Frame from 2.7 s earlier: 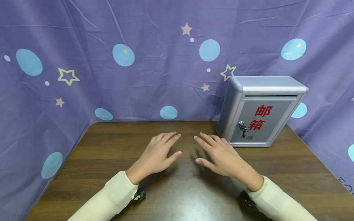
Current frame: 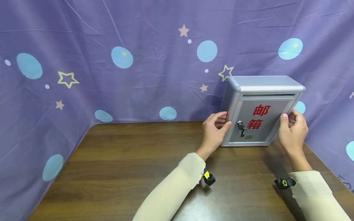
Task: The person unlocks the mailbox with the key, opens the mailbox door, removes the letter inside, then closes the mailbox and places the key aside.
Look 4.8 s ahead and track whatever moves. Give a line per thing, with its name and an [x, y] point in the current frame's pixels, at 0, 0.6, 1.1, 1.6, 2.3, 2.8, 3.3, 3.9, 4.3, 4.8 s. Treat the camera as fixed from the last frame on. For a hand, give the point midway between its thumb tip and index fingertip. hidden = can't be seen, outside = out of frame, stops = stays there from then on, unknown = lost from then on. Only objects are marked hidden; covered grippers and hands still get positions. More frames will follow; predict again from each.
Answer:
silver mailbox with red characters: [258, 111] [258, 111] [259, 111] [258, 109] [235, 104] [213, 105] [197, 108] [193, 111] stops
left hand: [226, 117] [226, 116] [225, 115] [223, 114] [199, 109] [179, 111] [164, 115] [162, 116] stops
right hand: [283, 112] [281, 112] [282, 113] [282, 113] [260, 107] [238, 108] [221, 110] [216, 112] [216, 111] [218, 108]

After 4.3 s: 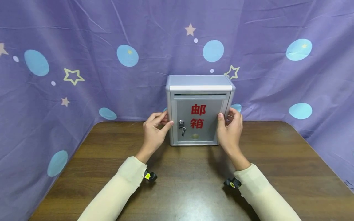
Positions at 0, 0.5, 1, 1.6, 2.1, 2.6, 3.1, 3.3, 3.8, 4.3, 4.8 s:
right hand: [221, 111] [223, 108] [213, 111] [185, 123] [177, 125] stops

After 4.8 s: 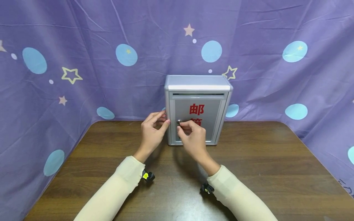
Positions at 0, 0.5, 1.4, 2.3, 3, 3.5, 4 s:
bunch of black-headed keys: [179, 125] [180, 128] [190, 144] [214, 156] [242, 161] hidden hidden
right hand: [175, 126] [176, 129] [186, 143] [212, 155] [239, 155] [245, 146] [249, 141]

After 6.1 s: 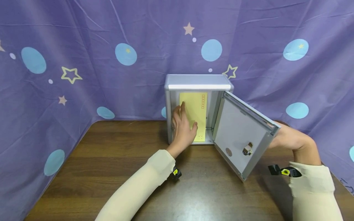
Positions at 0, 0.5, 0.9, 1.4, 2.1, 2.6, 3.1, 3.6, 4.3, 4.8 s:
yellow envelope: [194, 117] [198, 117] [200, 118] [197, 114] [193, 121] [172, 124] [150, 127] [140, 129] [142, 140] [142, 143]
left hand: [186, 112] [183, 109] [184, 111] [186, 113] [180, 118] [156, 115] [137, 115] [128, 118] [132, 129] [131, 134]

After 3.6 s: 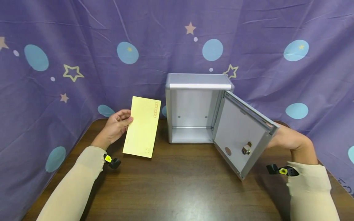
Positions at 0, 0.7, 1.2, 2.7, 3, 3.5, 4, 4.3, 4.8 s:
yellow envelope: [142, 127] [143, 138] [143, 141] [151, 142] stops
left hand: [129, 116] [133, 127] [131, 132] [137, 115] [141, 109] [150, 101] [159, 101] [163, 102] [164, 102]

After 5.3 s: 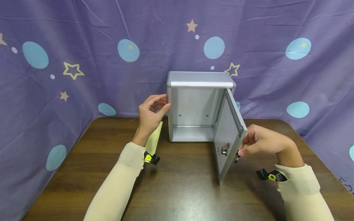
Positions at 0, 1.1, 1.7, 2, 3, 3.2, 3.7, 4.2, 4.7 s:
bunch of black-headed keys: [237, 157] [196, 143] [185, 131] [183, 128] [181, 123] [181, 123] [181, 121] stops
right hand: [236, 154] [194, 144] [182, 133] [180, 128] [178, 124] stops

